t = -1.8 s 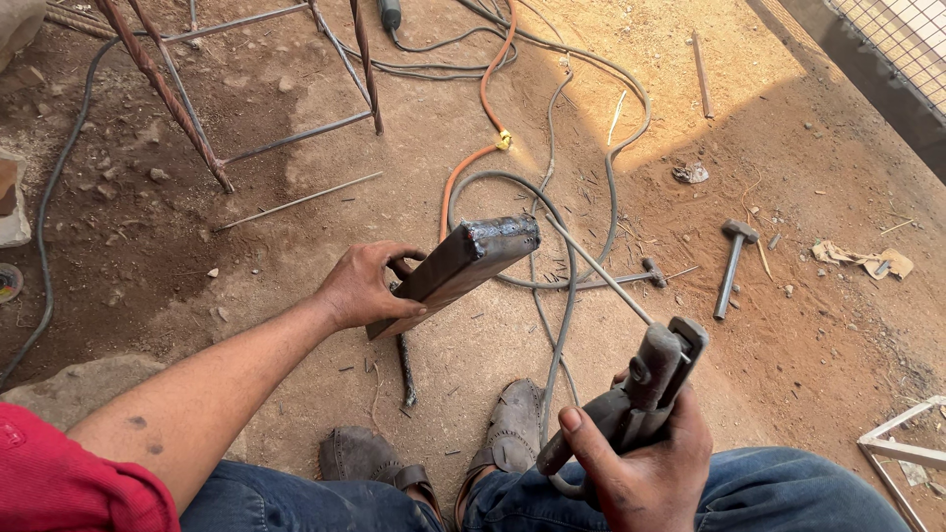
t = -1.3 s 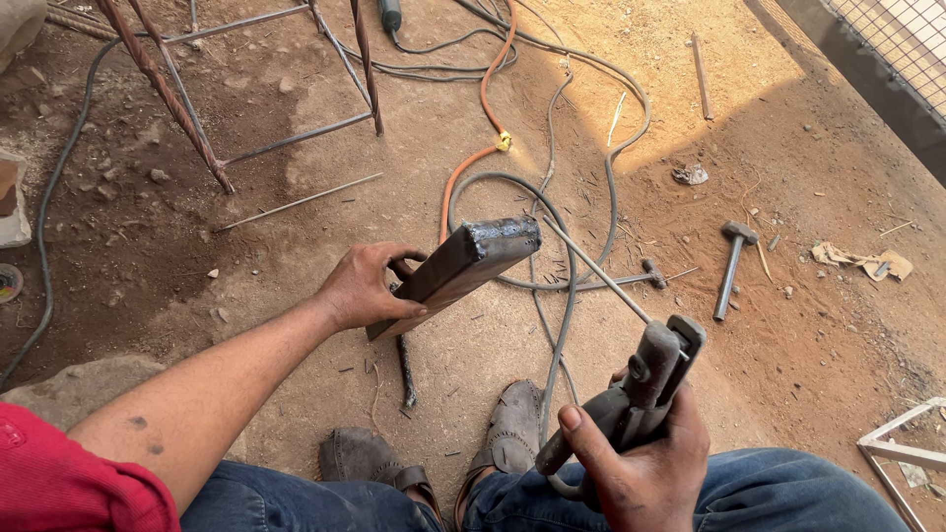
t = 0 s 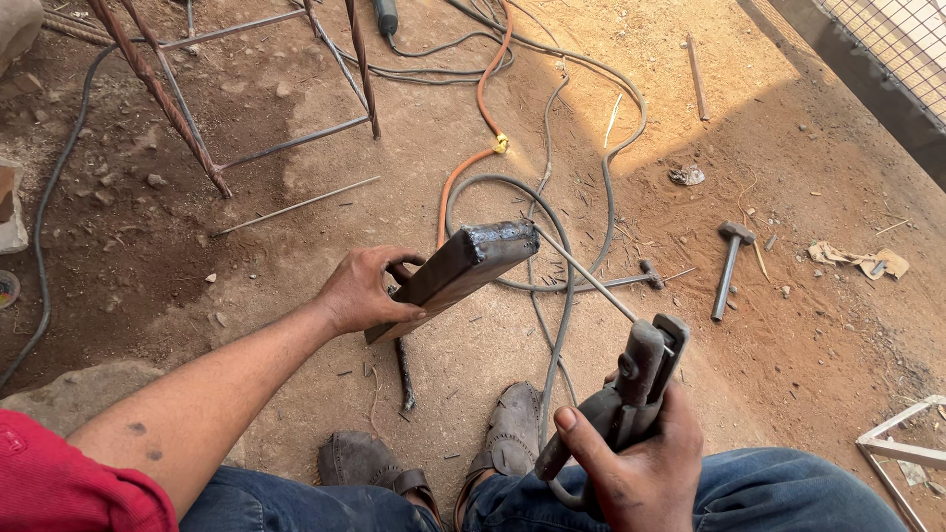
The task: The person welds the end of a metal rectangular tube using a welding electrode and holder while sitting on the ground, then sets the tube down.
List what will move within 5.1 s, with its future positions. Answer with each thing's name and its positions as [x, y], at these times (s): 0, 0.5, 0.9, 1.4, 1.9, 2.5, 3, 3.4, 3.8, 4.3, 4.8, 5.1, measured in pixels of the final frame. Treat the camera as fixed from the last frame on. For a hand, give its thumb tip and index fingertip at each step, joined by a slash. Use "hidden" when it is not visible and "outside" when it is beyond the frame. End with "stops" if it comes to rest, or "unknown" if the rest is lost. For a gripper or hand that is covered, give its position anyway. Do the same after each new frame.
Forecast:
black electrode holder with welding rod: [624, 400] [620, 402] [624, 402] [629, 402] [618, 399] [628, 398] [623, 397] [645, 384] [627, 382] [624, 380] [633, 383] [622, 386]
left hand: [418, 319]/[422, 268] [418, 317]/[420, 269] [415, 317]/[419, 270] [414, 313]/[413, 278] stops
right hand: [565, 412]/[617, 375] [562, 415]/[618, 374] [562, 415]/[614, 380] [566, 414]/[617, 383] [556, 410]/[611, 369] [564, 408]/[617, 377] [563, 409]/[614, 375] [581, 396]/[632, 369] [564, 392]/[615, 365] [560, 392]/[612, 362] [566, 395]/[620, 365] [559, 400]/[617, 362]

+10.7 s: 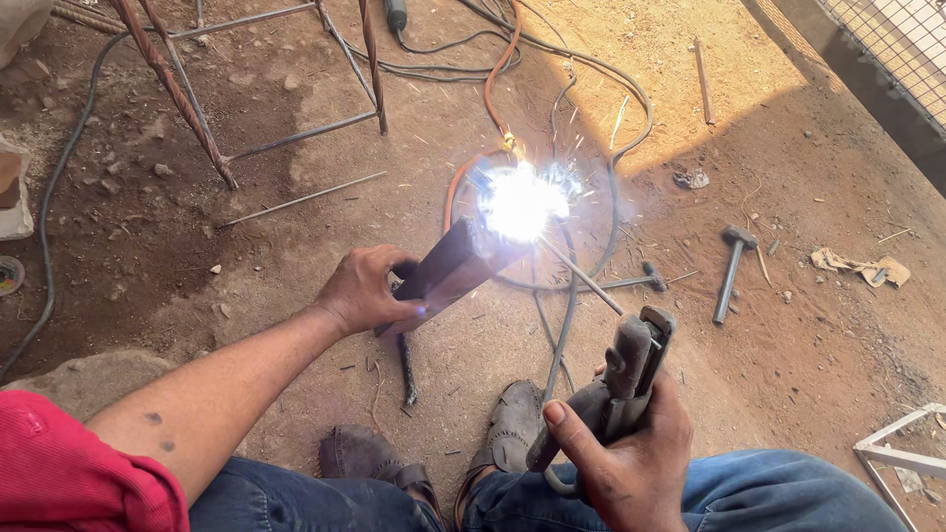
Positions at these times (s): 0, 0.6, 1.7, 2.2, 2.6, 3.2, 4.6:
black electrode holder with welding rod: [613, 393] [612, 394] [614, 393] [607, 391] [646, 396] [609, 393] [598, 393]
right hand: [553, 410]/[608, 370] [551, 407]/[603, 373] [551, 404]/[604, 372] [545, 409]/[598, 372] [582, 402]/[631, 375] [549, 409]/[598, 371] [541, 412]/[586, 377]

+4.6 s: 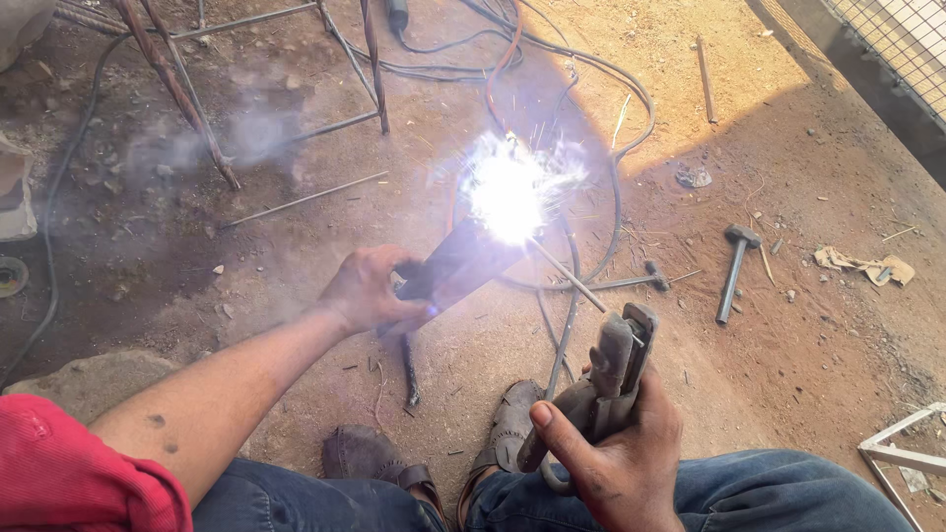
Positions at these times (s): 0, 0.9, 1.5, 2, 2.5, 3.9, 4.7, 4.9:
black electrode holder with welding rod: [600, 390] [623, 392] [601, 391] [595, 388] [599, 388] [593, 388] [589, 388] [585, 385]
right hand: [543, 410]/[588, 375] [556, 407]/[614, 375] [541, 412]/[593, 366] [534, 410]/[585, 369] [537, 405]/[591, 366] [529, 406]/[578, 368] [529, 407]/[585, 365] [526, 406]/[573, 367]

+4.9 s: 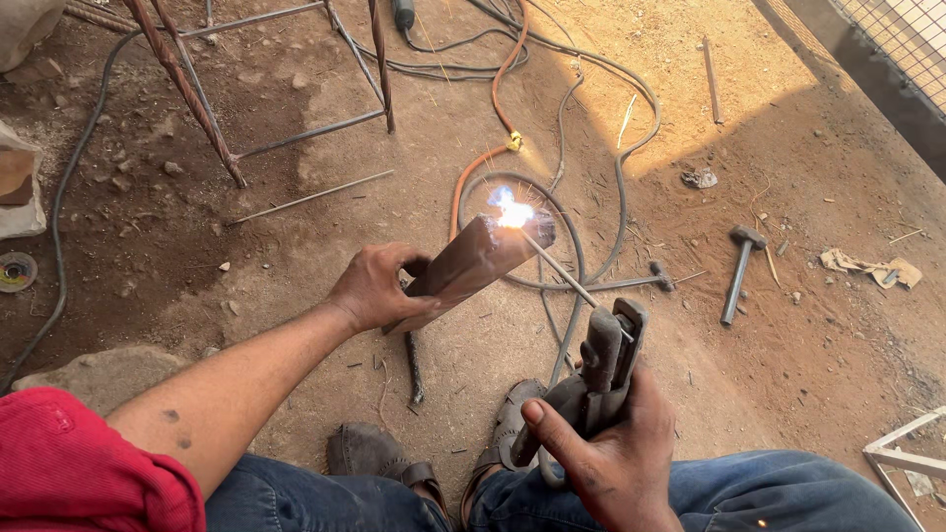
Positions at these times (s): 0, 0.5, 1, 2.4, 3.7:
black electrode holder with welding rod: [593, 386] [642, 388] [602, 387] [589, 387] [629, 387]
right hand: [534, 405]/[581, 367] [575, 398]/[626, 368] [542, 411]/[595, 366] [535, 410]/[585, 363] [559, 402]/[613, 369]

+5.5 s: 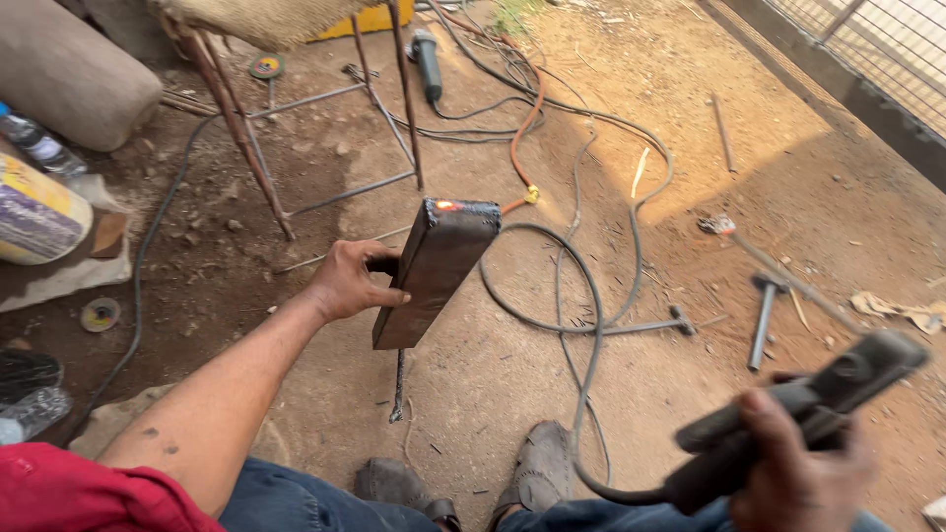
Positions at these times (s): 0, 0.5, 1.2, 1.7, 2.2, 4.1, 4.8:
rectangular metal tube: [436, 272] [274, 253] [354, 366] [346, 366] stops
black electrode holder with welding rod: [791, 418] [803, 405] [814, 393] [682, 478] [625, 463] hidden [596, 412]
left hand: [403, 297]/[400, 265] [280, 272]/[268, 269] [353, 353]/[357, 331] [354, 331]/[333, 335] [361, 363]/[364, 341] outside [275, 162]/[271, 135]

